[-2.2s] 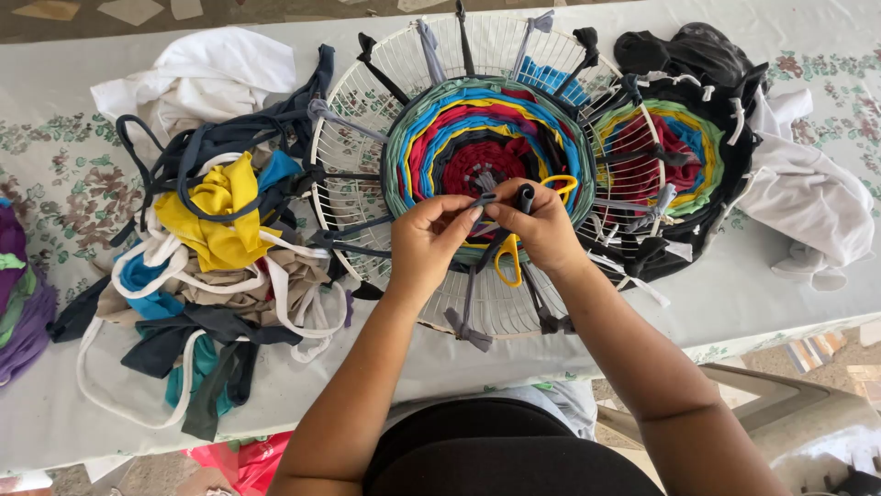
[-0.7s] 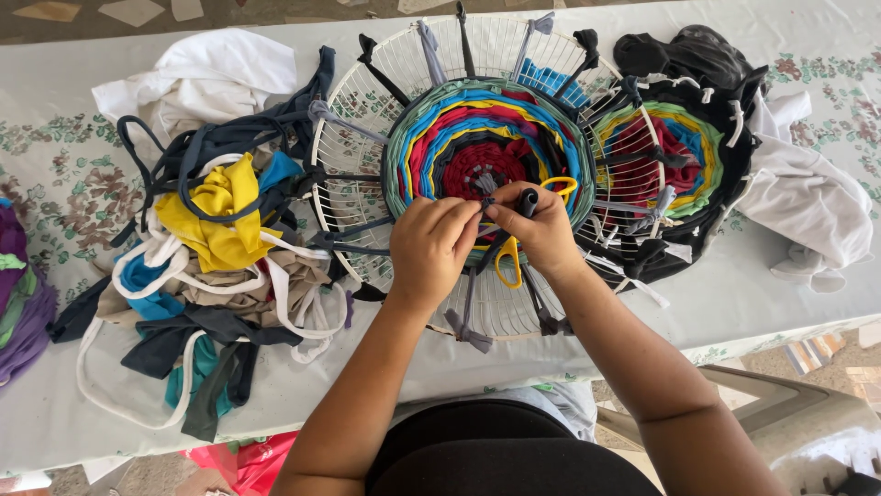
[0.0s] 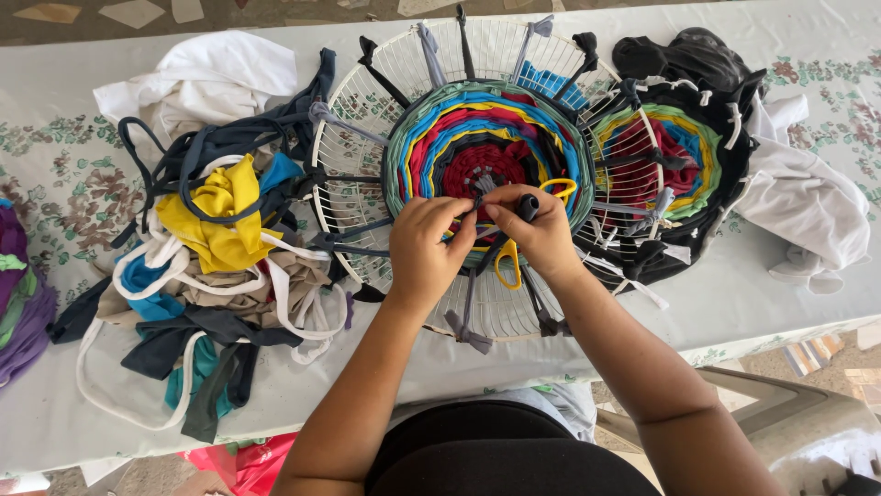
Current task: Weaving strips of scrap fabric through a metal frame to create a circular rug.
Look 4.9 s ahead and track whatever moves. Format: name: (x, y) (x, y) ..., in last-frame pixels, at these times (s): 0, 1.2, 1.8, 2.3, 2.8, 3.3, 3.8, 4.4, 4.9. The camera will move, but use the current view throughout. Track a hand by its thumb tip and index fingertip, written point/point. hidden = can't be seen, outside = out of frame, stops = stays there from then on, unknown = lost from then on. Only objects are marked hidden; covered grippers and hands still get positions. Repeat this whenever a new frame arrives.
yellow-handled scissors: (512, 254) (512, 254) (508, 224) (521, 166) (530, 170) (486, 229) stops
long navy fabric strip: (482, 203) (498, 207) (472, 203) (477, 217) (461, 209) (450, 209) (451, 209) (445, 213) (445, 223)
left hand: (473, 217)/(467, 203) (489, 219)/(495, 215) (461, 220)/(470, 209) (481, 237)/(476, 225) (458, 222)/(460, 211) (441, 203)/(445, 193) (444, 206)/(448, 201) (442, 206)/(445, 202) (446, 212)/(448, 211)
right hand: (492, 211)/(489, 202) (503, 205)/(461, 188) (548, 206)/(535, 192) (551, 172)/(548, 152) (532, 207)/(528, 161) (496, 263)/(493, 213) (501, 261)/(493, 208) (495, 260)/(493, 219) (493, 263)/(494, 218)

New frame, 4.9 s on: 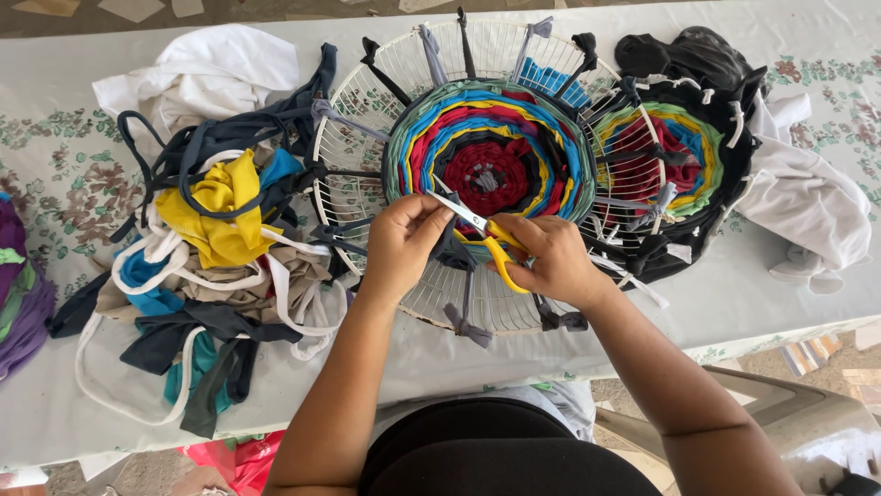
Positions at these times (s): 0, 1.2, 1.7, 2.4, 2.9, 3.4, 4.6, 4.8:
yellow-handled scissors: (490, 233) (504, 185) stops
long navy fabric strip: (447, 223) (508, 224) (505, 232) (502, 222) (496, 222) (495, 221) (499, 228) (499, 227)
left hand: (448, 212)/(450, 211) (495, 254)/(493, 246) (493, 248)/(491, 244) (505, 243)/(496, 209) (493, 223)/(488, 212) (487, 217)/(490, 204) (489, 228)/(501, 231) (485, 223)/(502, 228)
right hand: (495, 263)/(496, 219) (528, 204)/(518, 208) (515, 228)/(511, 225) (518, 234)/(519, 202) (513, 225)/(521, 189) (507, 232)/(491, 223) (522, 240)/(498, 212) (524, 230)/(504, 212)

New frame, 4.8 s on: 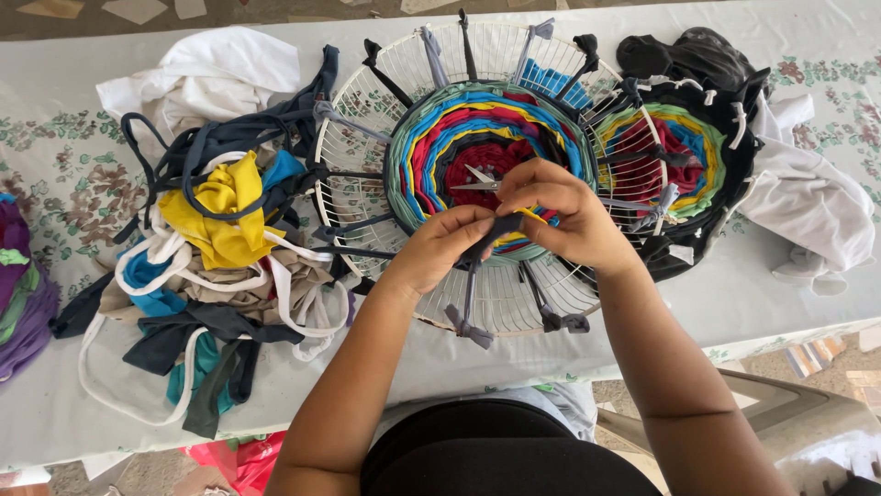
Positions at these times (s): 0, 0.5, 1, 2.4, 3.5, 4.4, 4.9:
long navy fabric strip: (501, 227) (497, 226) (500, 217) (483, 216) (491, 212) (483, 208) (480, 207)
left hand: (487, 223)/(504, 228) (481, 211)/(497, 215) (499, 238)/(494, 229) (483, 224)/(479, 211) stops
right hand: (526, 230)/(506, 212) (504, 229)/(502, 217) (510, 217)/(506, 211) (494, 226)/(496, 218) (506, 215)/(509, 210) (497, 211)/(503, 204) (514, 212)/(499, 207)

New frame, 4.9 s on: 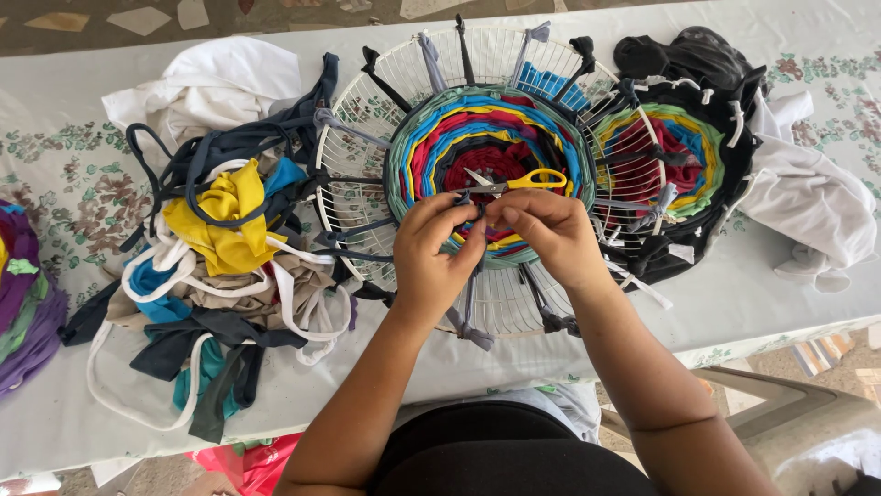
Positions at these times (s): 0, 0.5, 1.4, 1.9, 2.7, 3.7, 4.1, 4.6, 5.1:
yellow-handled scissors: (513, 185) (513, 185) (514, 223) (490, 232) (505, 234) (534, 203) (563, 190) stops
long navy fabric strip: (478, 209) (480, 209) (460, 207) (462, 210) (469, 212) (463, 216) (480, 208) (491, 219) (489, 219)
left hand: (480, 224)/(470, 212) (480, 221)/(476, 211) (452, 205)/(452, 197) (452, 207)/(453, 206) (461, 212)/(460, 209) (474, 221)/(462, 215) (489, 231)/(480, 218) (484, 223)/(482, 220) (478, 222)/(477, 220)
right hand: (511, 214)/(496, 209) (509, 201)/(507, 191) (533, 252)/(529, 199) (519, 259)/(504, 209) (511, 268)/(515, 220) (547, 238)/(542, 237) (494, 218)/(501, 210) (510, 216)/(501, 213) (495, 238)/(501, 217)

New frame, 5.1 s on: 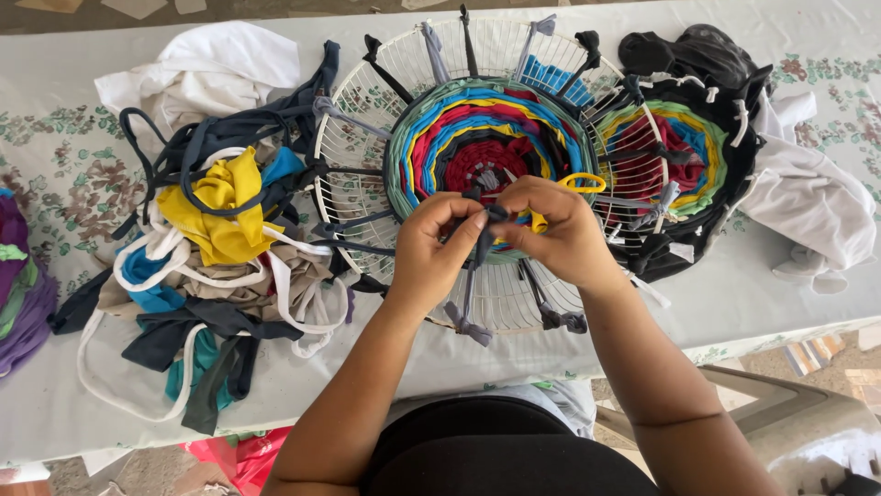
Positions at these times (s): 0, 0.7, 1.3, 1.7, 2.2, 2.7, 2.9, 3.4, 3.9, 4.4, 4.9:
left hand: (480, 219)/(479, 216) (471, 220)/(458, 178) (490, 229)/(485, 213) (486, 225)/(479, 215) (480, 228)/(472, 219) (472, 232)/(476, 217) (481, 236)/(481, 224) (494, 232)/(499, 224) (483, 218)/(484, 208) (496, 229)/(481, 222) (489, 221)/(483, 218)
right hand: (497, 235)/(504, 214) (520, 198)/(511, 201) (508, 211)/(503, 206) (505, 218)/(496, 209) (498, 229)/(503, 219) (500, 224)/(493, 213) (510, 211)/(504, 208) (515, 212)/(507, 213) (504, 213)/(506, 207) (503, 218)/(500, 215) (501, 223)/(506, 218)

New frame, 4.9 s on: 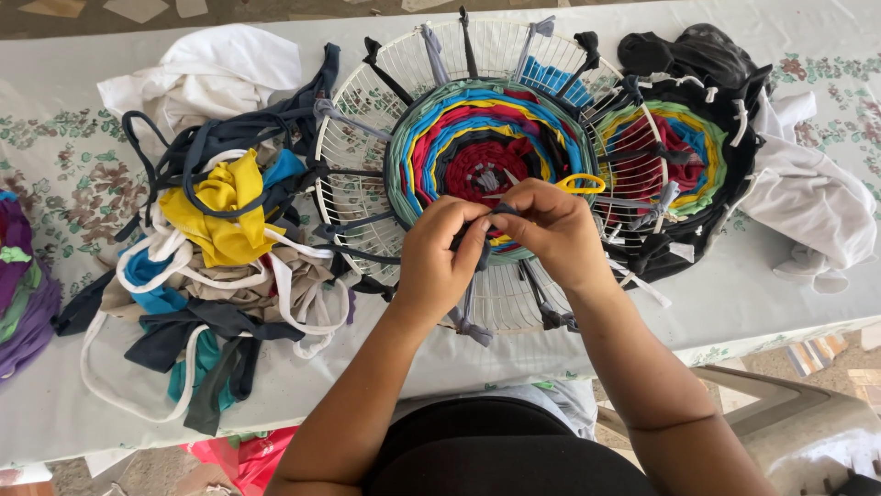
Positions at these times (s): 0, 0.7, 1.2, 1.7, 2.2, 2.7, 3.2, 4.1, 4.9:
long navy fabric strip: (498, 214) (449, 196) (477, 147) (454, 190) (457, 159) (514, 153) (481, 180) (455, 212) (445, 198)
left hand: (488, 220)/(483, 217) (309, 233)/(301, 224) (394, 197)/(392, 180) (445, 195)/(431, 192) (309, 190)/(300, 201) (495, 169)/(477, 165) (421, 175)/(407, 182) (460, 182)/(445, 182) (313, 223)/(328, 203)
right hand: (501, 222)/(506, 216) (566, 142)/(558, 150) (553, 151)/(539, 152) (467, 242)/(464, 226) (597, 158)/(594, 159) (555, 189)/(548, 185) (496, 188)/(495, 173) (467, 238)/(463, 220) (560, 146)/(563, 139)

